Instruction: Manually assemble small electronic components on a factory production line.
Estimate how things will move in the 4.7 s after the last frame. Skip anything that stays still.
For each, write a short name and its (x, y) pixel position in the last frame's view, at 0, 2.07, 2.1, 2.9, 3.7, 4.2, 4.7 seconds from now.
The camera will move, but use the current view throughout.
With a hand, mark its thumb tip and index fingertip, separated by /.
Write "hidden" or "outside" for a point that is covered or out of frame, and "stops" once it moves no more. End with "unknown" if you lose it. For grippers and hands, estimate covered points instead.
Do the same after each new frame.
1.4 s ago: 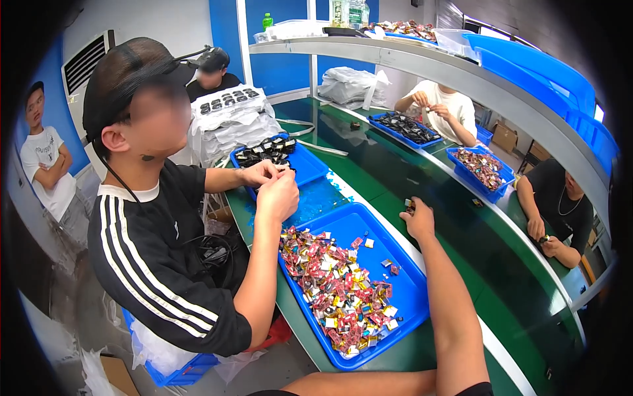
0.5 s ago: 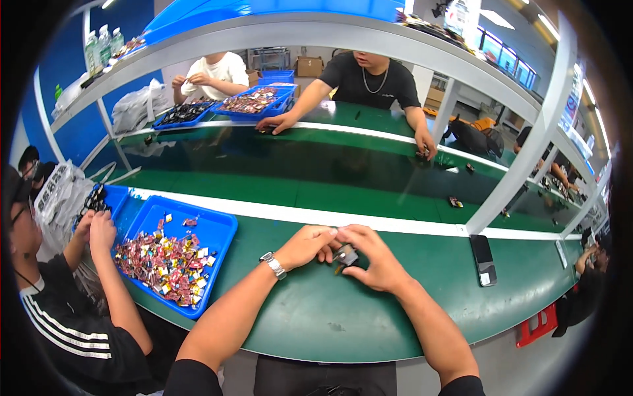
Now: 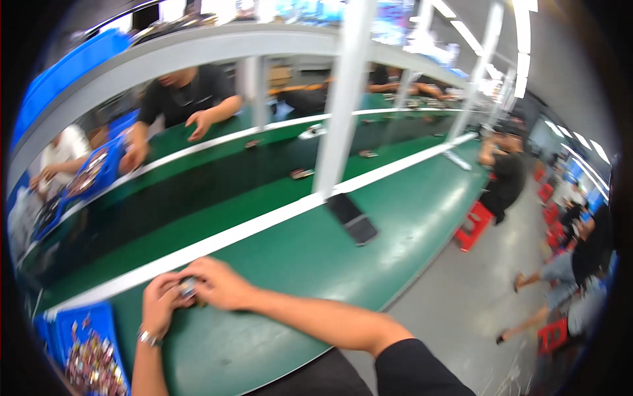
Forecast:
small black electronic module with red circuit board: (187, 288) (174, 294) (174, 293) (180, 287) stops
left hand: (178, 288)/(180, 276) (197, 290)/(197, 275) (194, 290)/(194, 276) (191, 290)/(192, 277) (185, 288)/(185, 278) (185, 291)/(184, 279) (186, 284)/(186, 273)
right hand: (198, 285)/(183, 274) (207, 294)/(200, 289) (204, 295)/(198, 290) (201, 293)/(193, 286) (199, 296)/(190, 287) (199, 294)/(190, 287) (198, 287)/(191, 280)

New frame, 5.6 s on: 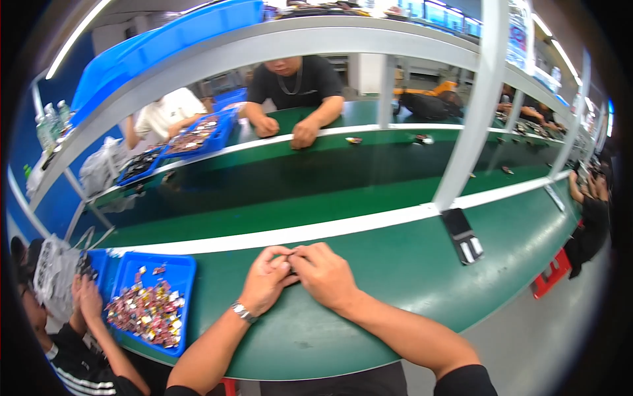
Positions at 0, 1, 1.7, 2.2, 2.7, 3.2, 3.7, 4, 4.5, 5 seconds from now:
small black electronic module with red circuit board: (291, 262) (349, 165) (316, 194) stops
left hand: (286, 264)/(288, 253) (285, 258)/(289, 251) (289, 285)/(295, 266) (285, 293)/(285, 288) (283, 294)/(282, 290) (276, 295)/(277, 282) (272, 286)/(278, 279) (274, 284)/(277, 280) (272, 288)/(275, 286) (274, 286)/(272, 285)
right hand: (299, 268)/(294, 259) (329, 186)/(350, 162) (302, 278)/(269, 274) (297, 287)/(271, 287) (295, 288)/(271, 290) (298, 279)/(273, 289) (306, 287)/(280, 287) (306, 289)/(286, 286) stops

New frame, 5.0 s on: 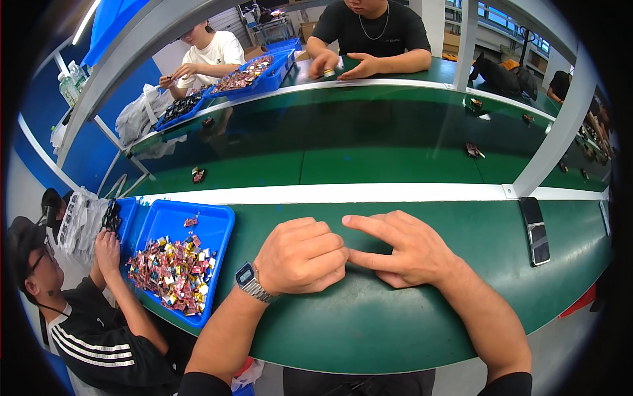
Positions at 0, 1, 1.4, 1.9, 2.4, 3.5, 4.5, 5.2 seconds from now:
left hand: (336, 257)/(336, 256) (337, 251)/(337, 252) (337, 250)/(334, 251) (340, 257)/(349, 232) (370, 288)/(380, 272) (361, 283)/(367, 279) (364, 269)/(367, 269) (358, 261)/(362, 258)
right hand: (376, 265)/(353, 256) (374, 260)/(348, 255) (373, 259)/(350, 253) (384, 243)/(349, 246) (407, 261)/(370, 274) (402, 273)/(376, 277) (403, 269)/(376, 272) (402, 267)/(371, 272)

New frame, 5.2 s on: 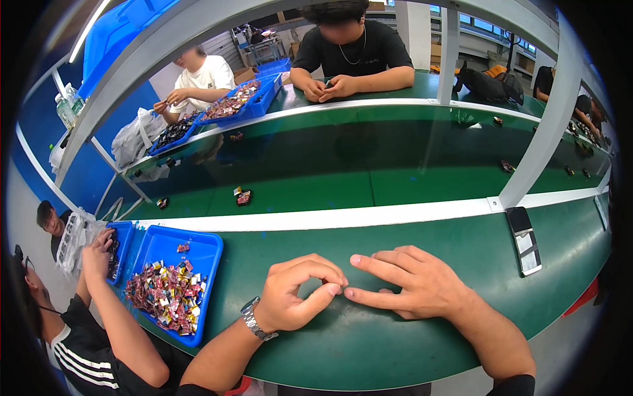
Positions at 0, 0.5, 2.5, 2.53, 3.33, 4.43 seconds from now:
left hand: (335, 285)/(338, 283) (335, 289)/(336, 285) (344, 299)/(346, 296) (343, 299)/(346, 296) (335, 290)/(337, 291) (353, 318)/(355, 302)
right hand: (381, 288)/(349, 295) (382, 287)/(349, 296) (388, 302)/(354, 299) (387, 301)/(353, 299) (383, 291)/(346, 302) (377, 286)/(340, 308)

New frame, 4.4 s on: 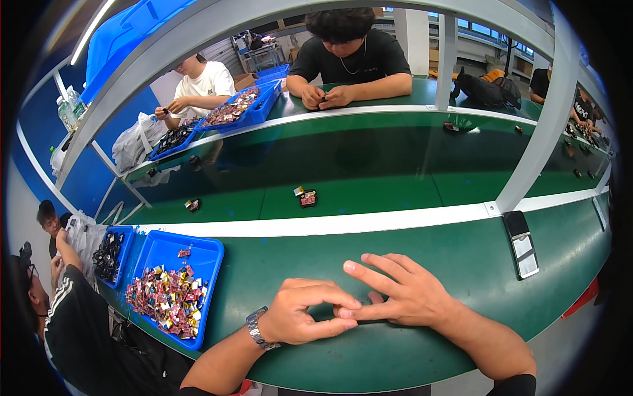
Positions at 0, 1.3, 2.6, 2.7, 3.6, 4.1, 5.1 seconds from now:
small black electronic module with red circuit board: (308, 198) (308, 198) (347, 203) (344, 210) (347, 267) (342, 263) (344, 261)
left hand: (351, 322)/(354, 306) (339, 304)/(352, 300) (315, 232)/(318, 227) (311, 229)/(315, 224) (341, 259)/(353, 242) (339, 260)/(347, 244) (337, 262)/(346, 245)
right hand: (376, 290)/(339, 312) (380, 287)/(340, 306) (351, 212)/(362, 183) (350, 220)/(356, 187) (360, 260)/(356, 251) (353, 264)/(348, 255) (356, 268)/(353, 260)

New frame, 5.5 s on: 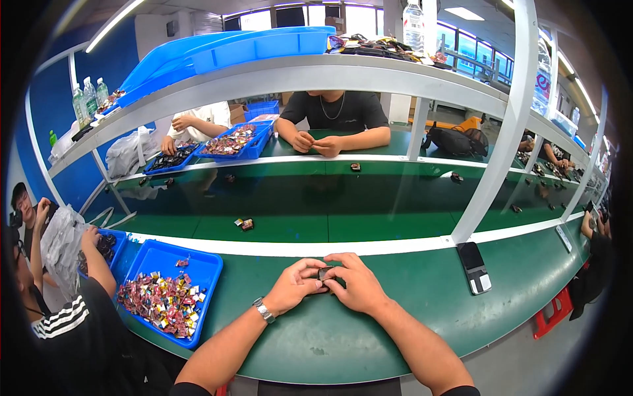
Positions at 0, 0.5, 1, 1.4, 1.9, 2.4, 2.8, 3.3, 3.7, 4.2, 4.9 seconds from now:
small black electronic module with red circuit board: (324, 275) (325, 277) (327, 275) (327, 275) (324, 273) (322, 272) (323, 272) (323, 274) (325, 276) (340, 227) (348, 217)
left hand: (320, 283)/(324, 267) (316, 280)/(322, 268) (315, 277)/(321, 266) (313, 277)/(318, 266) (314, 277)/(318, 267) (312, 276)/(317, 266) (314, 276)/(319, 264) (316, 275)/(321, 265) (317, 272)/(319, 266) (309, 264)/(310, 252) (324, 287)/(332, 282)
right hand: (330, 281)/(330, 278) (327, 286)/(326, 282) (323, 281)/(322, 274) (323, 281)/(320, 275) (322, 284)/(318, 276) (320, 283)/(316, 274) (326, 277)/(326, 270) (325, 278)/(325, 270) (323, 280)/(326, 271) (338, 231)/(341, 220) (327, 293)/(306, 273)

